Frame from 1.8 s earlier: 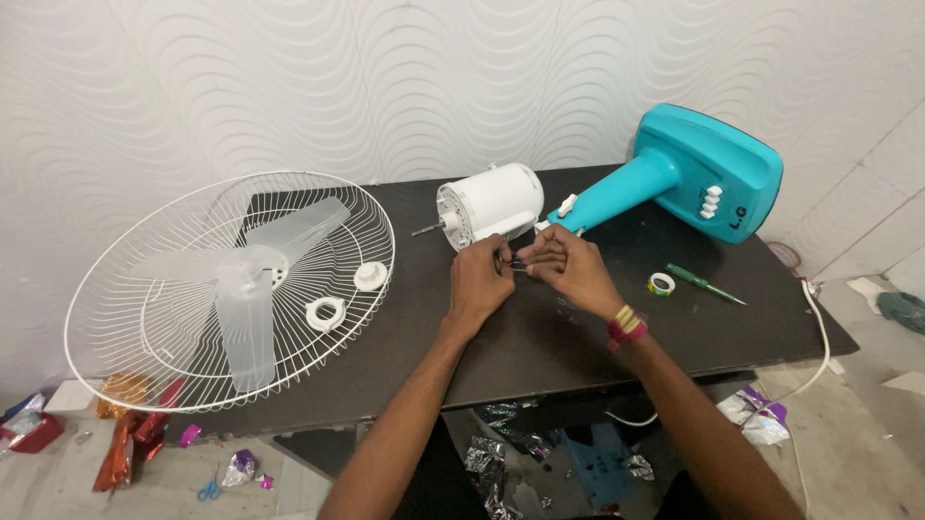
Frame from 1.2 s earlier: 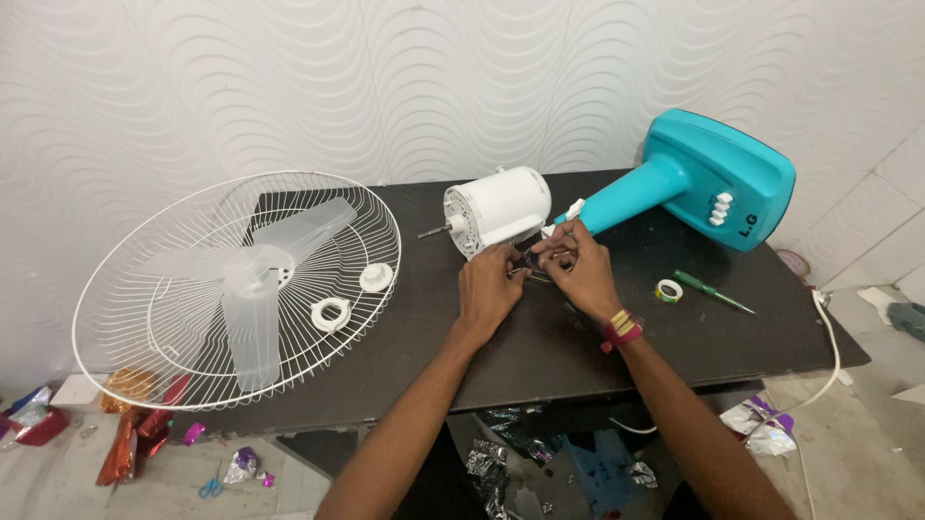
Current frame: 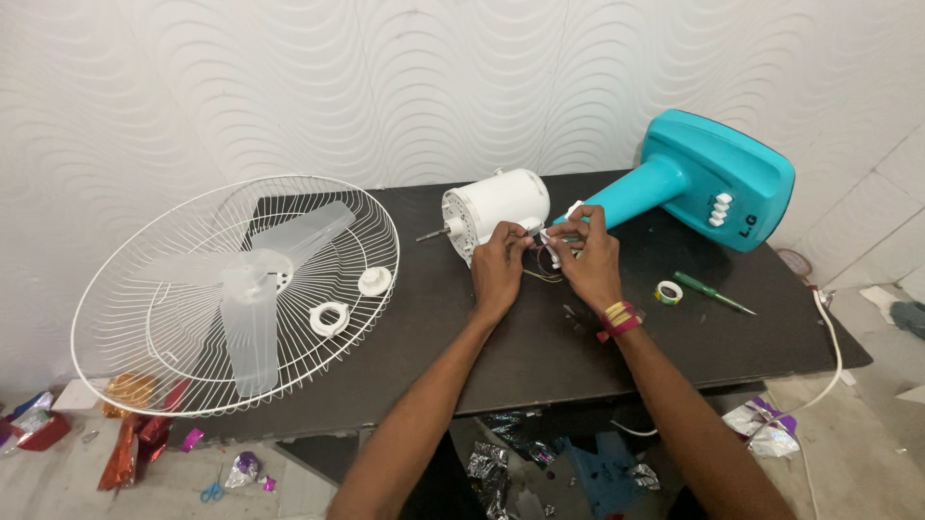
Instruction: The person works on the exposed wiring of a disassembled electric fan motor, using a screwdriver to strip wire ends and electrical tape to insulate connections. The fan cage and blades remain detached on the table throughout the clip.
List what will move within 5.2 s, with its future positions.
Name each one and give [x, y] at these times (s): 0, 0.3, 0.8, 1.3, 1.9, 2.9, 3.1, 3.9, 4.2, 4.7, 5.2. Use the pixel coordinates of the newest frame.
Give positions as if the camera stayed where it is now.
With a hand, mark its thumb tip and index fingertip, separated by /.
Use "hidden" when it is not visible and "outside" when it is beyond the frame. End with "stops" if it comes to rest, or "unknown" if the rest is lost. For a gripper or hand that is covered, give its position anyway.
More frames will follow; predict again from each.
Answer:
right hand: [552, 237]/[573, 217] [550, 236]/[550, 231] [534, 235]/[538, 231] [531, 233]/[537, 232] [535, 237]/[538, 229] [531, 241]/[533, 232] [533, 241]/[534, 236] [534, 242]/[535, 239] [537, 243]/[536, 243] [530, 248]/[539, 239] [532, 239]/[544, 231]

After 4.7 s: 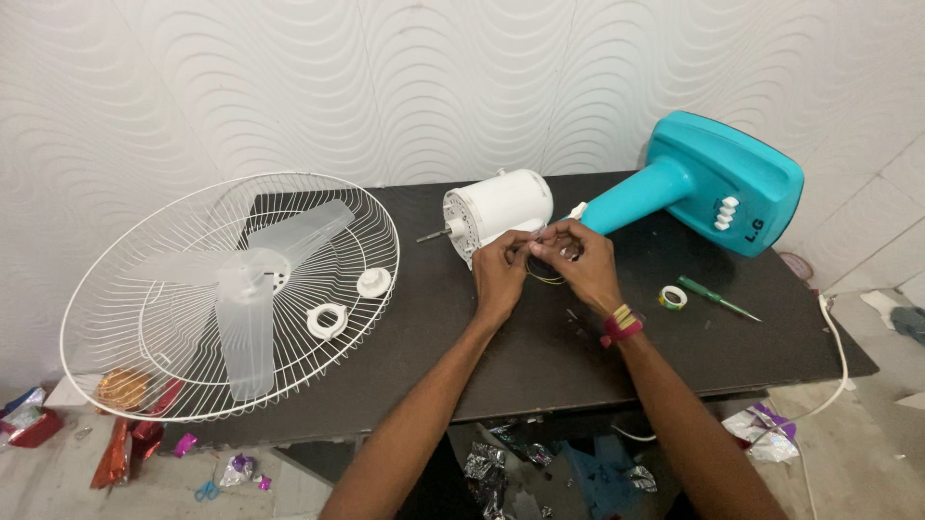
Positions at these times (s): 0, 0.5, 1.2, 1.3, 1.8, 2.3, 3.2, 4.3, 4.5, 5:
left hand: [531, 242]/[532, 233] [539, 247]/[534, 237] [536, 243]/[534, 237] [531, 242]/[530, 239] [531, 241]/[534, 241] [540, 246]/[537, 236] [538, 249]/[539, 238] [535, 249]/[537, 239] [537, 251]/[537, 240] [536, 264]/[517, 252]
right hand: [534, 248]/[544, 239] [537, 239]/[548, 231] [543, 243]/[545, 229] [543, 241]/[542, 231] [549, 241]/[542, 234] [561, 229]/[565, 231] [554, 248]/[553, 234] [547, 248]/[547, 238] [551, 246]/[550, 240] [557, 236]/[556, 230]

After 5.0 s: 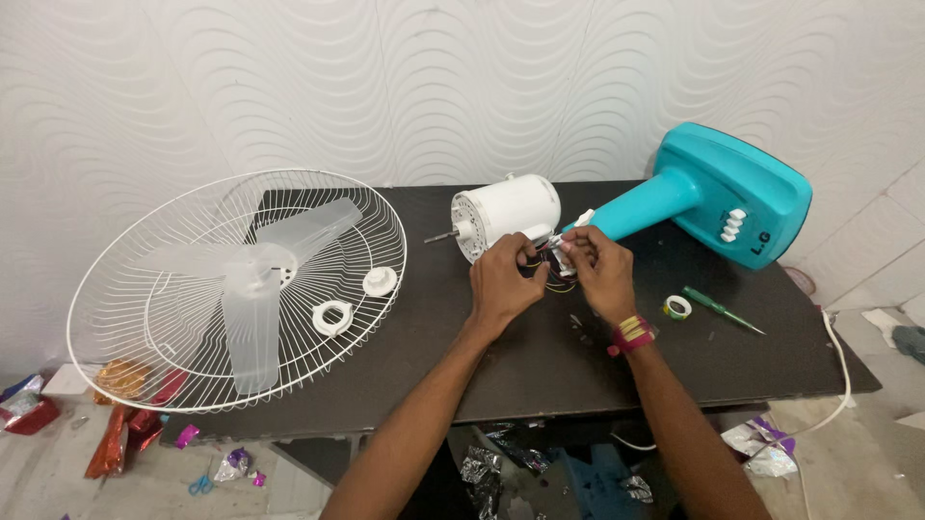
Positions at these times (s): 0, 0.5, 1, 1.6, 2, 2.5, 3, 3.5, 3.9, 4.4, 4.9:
small clear plastic sleeve: hidden hidden hidden hidden [601, 311] [601, 311] [594, 310] [616, 281] [573, 235] [546, 245] [550, 248]
left hand: [545, 269]/[528, 256] [535, 273]/[526, 261] [538, 277]/[534, 265] [536, 251]/[534, 246] [535, 247]/[538, 243] [537, 245]/[540, 244] [540, 248]/[540, 246] [539, 245]/[543, 241] [540, 246]/[538, 242] [538, 244]/[539, 240] [551, 253]/[544, 249]
right hand: [568, 242]/[566, 235] [544, 274]/[554, 262] [554, 249]/[568, 233] [560, 244]/[577, 228] [611, 224]/[604, 226] [626, 299]/[614, 284] [597, 312]/[590, 309] [634, 271]/[628, 271] [584, 250]/[577, 233] [550, 245]/[567, 214] [549, 245]/[569, 211]

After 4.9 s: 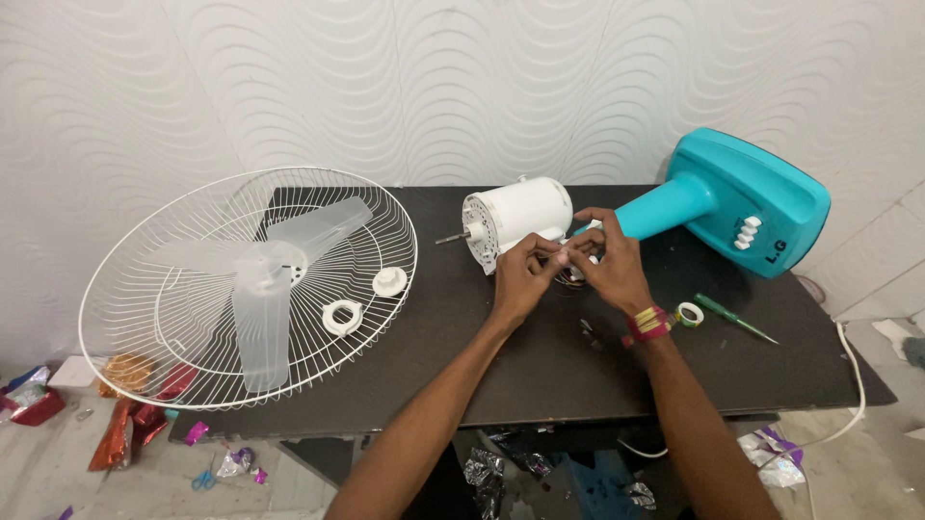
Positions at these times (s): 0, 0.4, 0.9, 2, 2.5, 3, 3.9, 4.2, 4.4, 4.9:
left hand: [562, 257]/[555, 254] [552, 249]/[553, 249] [554, 249]/[556, 248] [556, 250]/[553, 243] [553, 249]/[549, 249] [554, 253]/[553, 243] [540, 245]/[538, 247] [546, 249]/[544, 248] [553, 253]/[547, 254] [558, 252]/[553, 249]
right hand: [561, 250]/[582, 217] [560, 253]/[580, 223] [562, 253]/[566, 241] [564, 254]/[568, 239] [563, 255]/[568, 228] [560, 254]/[570, 226] [555, 262]/[562, 250] [558, 251]/[558, 242] [557, 252]/[560, 245] [561, 250]/[557, 249]

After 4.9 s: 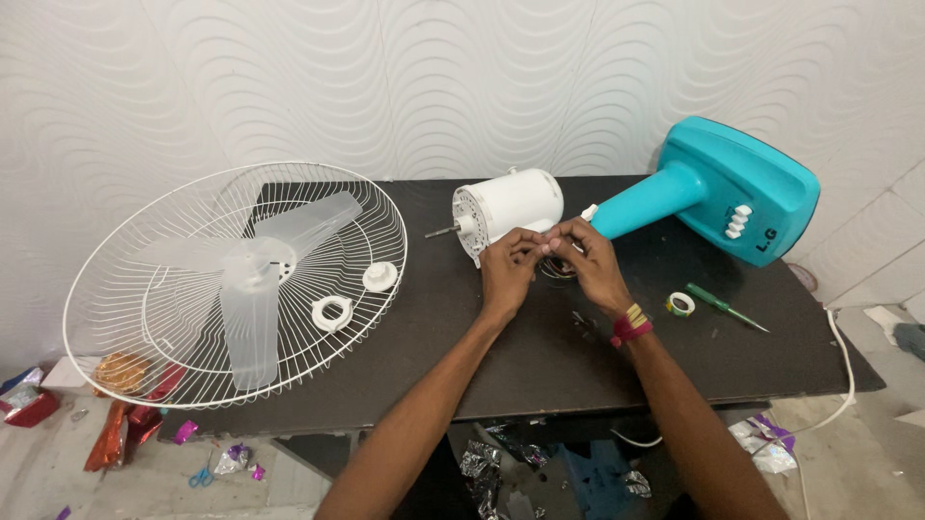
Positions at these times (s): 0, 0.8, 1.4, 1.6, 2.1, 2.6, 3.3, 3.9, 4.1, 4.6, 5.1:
right hand: [552, 241]/[549, 240] [553, 239]/[553, 240] [554, 241]/[564, 228] [548, 244]/[560, 229] [556, 242]/[564, 225] [548, 245]/[557, 226] [551, 242]/[557, 227] [553, 250]/[554, 239] [549, 249]/[553, 240] [554, 245]/[550, 235] [555, 244]/[556, 231]

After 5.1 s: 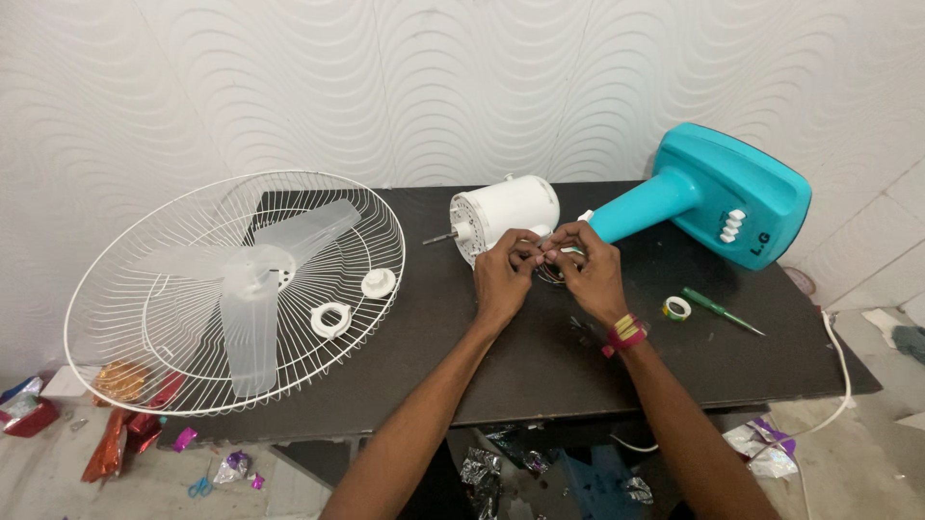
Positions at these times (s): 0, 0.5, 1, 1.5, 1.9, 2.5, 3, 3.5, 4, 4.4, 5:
left hand: [539, 256]/[535, 238] [538, 253]/[518, 241] [539, 256]/[519, 243] [540, 253]/[524, 250] [541, 263]/[528, 255] [529, 267]/[528, 262] [538, 258]/[537, 252] [544, 259]/[542, 250] [546, 252]/[548, 244] [536, 250]/[539, 245] [534, 248]/[530, 245]
right hand: [552, 251]/[553, 237] [564, 256]/[563, 217] [549, 249]/[559, 232] [550, 249]/[554, 235] [567, 244]/[570, 239] [578, 235]/[574, 227] [556, 262]/[549, 246] [553, 257]/[550, 247] [558, 247]/[555, 243] [578, 238]/[571, 232] [601, 321]/[587, 306]

